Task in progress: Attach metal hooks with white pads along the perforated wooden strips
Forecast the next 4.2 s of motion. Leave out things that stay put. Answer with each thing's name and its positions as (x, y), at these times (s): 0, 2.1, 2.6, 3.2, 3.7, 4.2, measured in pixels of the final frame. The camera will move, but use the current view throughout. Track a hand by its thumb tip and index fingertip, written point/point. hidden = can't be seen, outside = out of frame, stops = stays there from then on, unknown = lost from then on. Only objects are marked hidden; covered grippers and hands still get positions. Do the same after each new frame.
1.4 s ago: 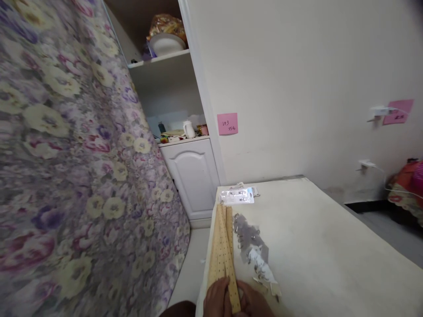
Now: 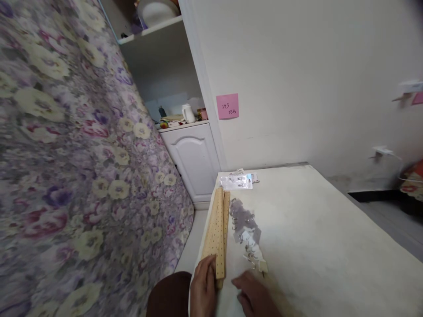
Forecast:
right hand: (245, 302)/(231, 288) (266, 224)/(268, 227) (263, 230)/(261, 230) (270, 233)/(266, 233) (270, 234)/(265, 235) (267, 241)/(263, 240)

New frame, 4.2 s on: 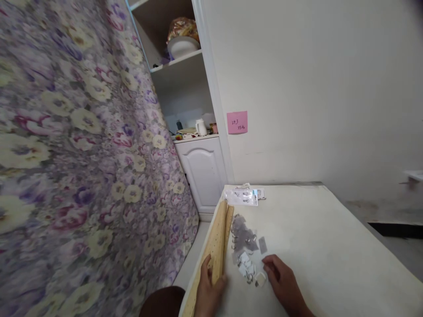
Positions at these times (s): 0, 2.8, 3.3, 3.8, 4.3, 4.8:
left hand: (220, 273)/(211, 257) (213, 276)/(208, 260) (214, 276)/(212, 259) (234, 281)/(243, 300) (232, 235)/(252, 266) (239, 232)/(256, 263)

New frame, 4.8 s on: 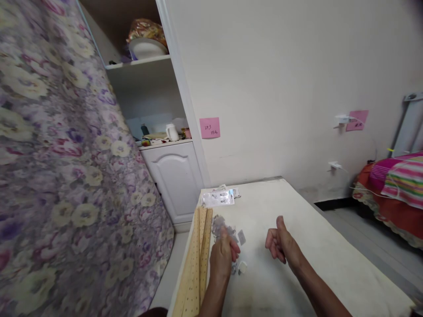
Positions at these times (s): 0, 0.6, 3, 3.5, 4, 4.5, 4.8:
perforated wooden strip: hidden hidden (289, 292) (287, 281) (288, 282) (284, 281) (284, 281)
right hand: (278, 218)/(268, 248) (279, 221)/(269, 250) (341, 278)/(334, 271) (333, 280)/(326, 263) (334, 274)/(331, 262) (254, 269)/(245, 262) (254, 273)/(243, 265)

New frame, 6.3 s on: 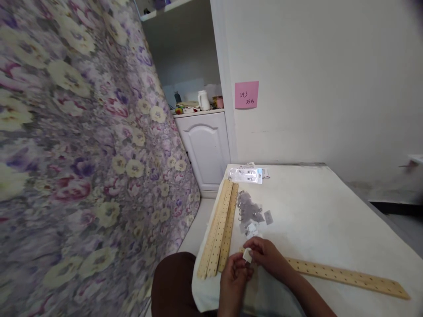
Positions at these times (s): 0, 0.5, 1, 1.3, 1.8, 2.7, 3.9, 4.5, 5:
left hand: (250, 266)/(244, 257) (248, 263)/(243, 262) (245, 263)/(243, 265) (249, 261)/(249, 266) (245, 253)/(244, 265) (247, 263)/(245, 263) (243, 261)/(244, 262) (244, 267)/(242, 256) (242, 270)/(242, 255)
right hand: (252, 254)/(246, 250) (255, 261)/(248, 257) (252, 259)/(247, 254) (252, 261)/(244, 252) (248, 263)/(246, 249) (250, 256)/(246, 255) stops

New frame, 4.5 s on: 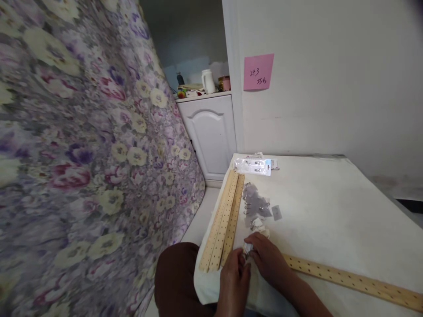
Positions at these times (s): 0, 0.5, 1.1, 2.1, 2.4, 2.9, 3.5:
right hand: (255, 253)/(245, 244) (256, 251)/(245, 243) (256, 252)/(245, 244) (278, 254)/(271, 245) (286, 261)/(281, 252) (255, 252)/(246, 248) (255, 251)/(248, 247)

